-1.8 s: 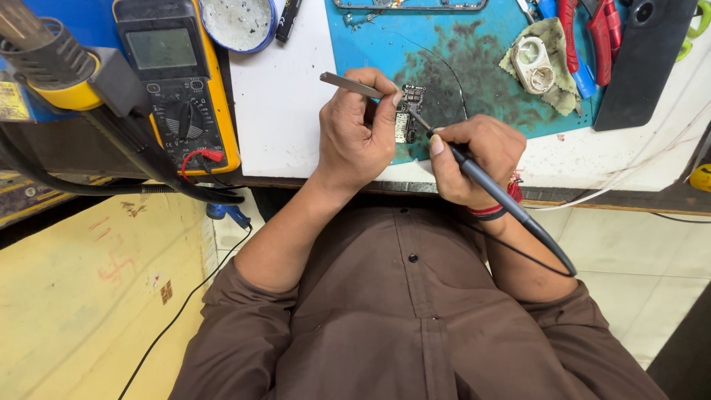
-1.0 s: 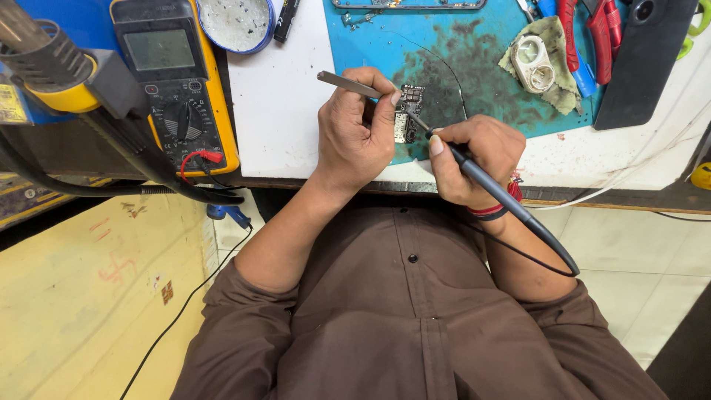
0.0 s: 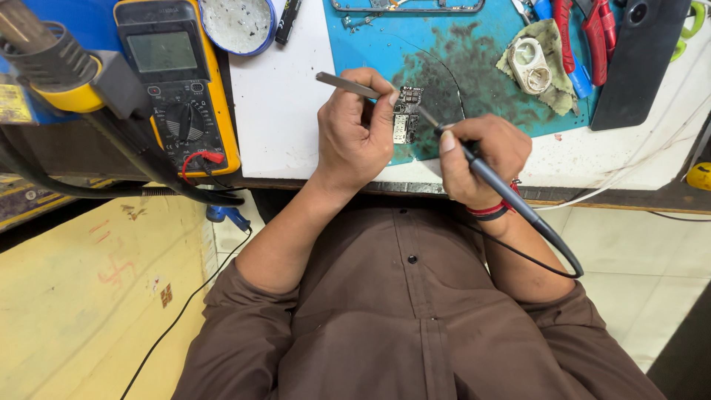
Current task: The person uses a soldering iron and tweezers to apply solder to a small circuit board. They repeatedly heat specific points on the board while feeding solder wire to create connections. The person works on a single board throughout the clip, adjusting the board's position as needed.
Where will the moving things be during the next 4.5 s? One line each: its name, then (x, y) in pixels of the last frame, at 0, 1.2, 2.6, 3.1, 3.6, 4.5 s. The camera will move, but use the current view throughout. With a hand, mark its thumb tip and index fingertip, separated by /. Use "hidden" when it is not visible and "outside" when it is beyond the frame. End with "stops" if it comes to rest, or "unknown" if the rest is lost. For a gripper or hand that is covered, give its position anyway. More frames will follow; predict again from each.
grey-blue soldering iron: (483, 169) (469, 151) (475, 171) (476, 171) (478, 171) (484, 170)
metal tweezers: (352, 87) (340, 111) stops
left hand: (393, 93)/(386, 93) (387, 107)/(378, 103) stops
right hand: (445, 127)/(452, 130) (444, 118)/(460, 96) (439, 139)/(448, 140) stops

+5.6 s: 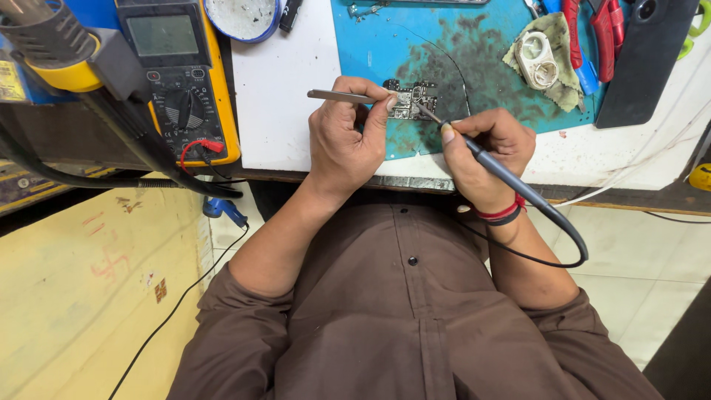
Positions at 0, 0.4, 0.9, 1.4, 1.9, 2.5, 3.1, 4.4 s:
grey-blue soldering iron: (490, 162) (492, 167) (440, 145) (471, 140) (468, 167) (462, 180) (458, 181) (458, 186)
metal tweezers: (345, 98) (345, 98) (330, 115) (339, 102) (344, 105) stops
left hand: (391, 95)/(381, 95) (391, 95)/(381, 95) (378, 108)/(364, 101) (383, 100)/(372, 91) (386, 100)/(377, 94) (390, 103)/(382, 98) stops
right hand: (451, 128)/(460, 130) (450, 131)/(461, 136) (416, 135)/(421, 95) (448, 116)/(481, 85) (439, 140)/(454, 126) (429, 148)/(442, 143) (429, 148)/(439, 142) (428, 150)/(439, 149)

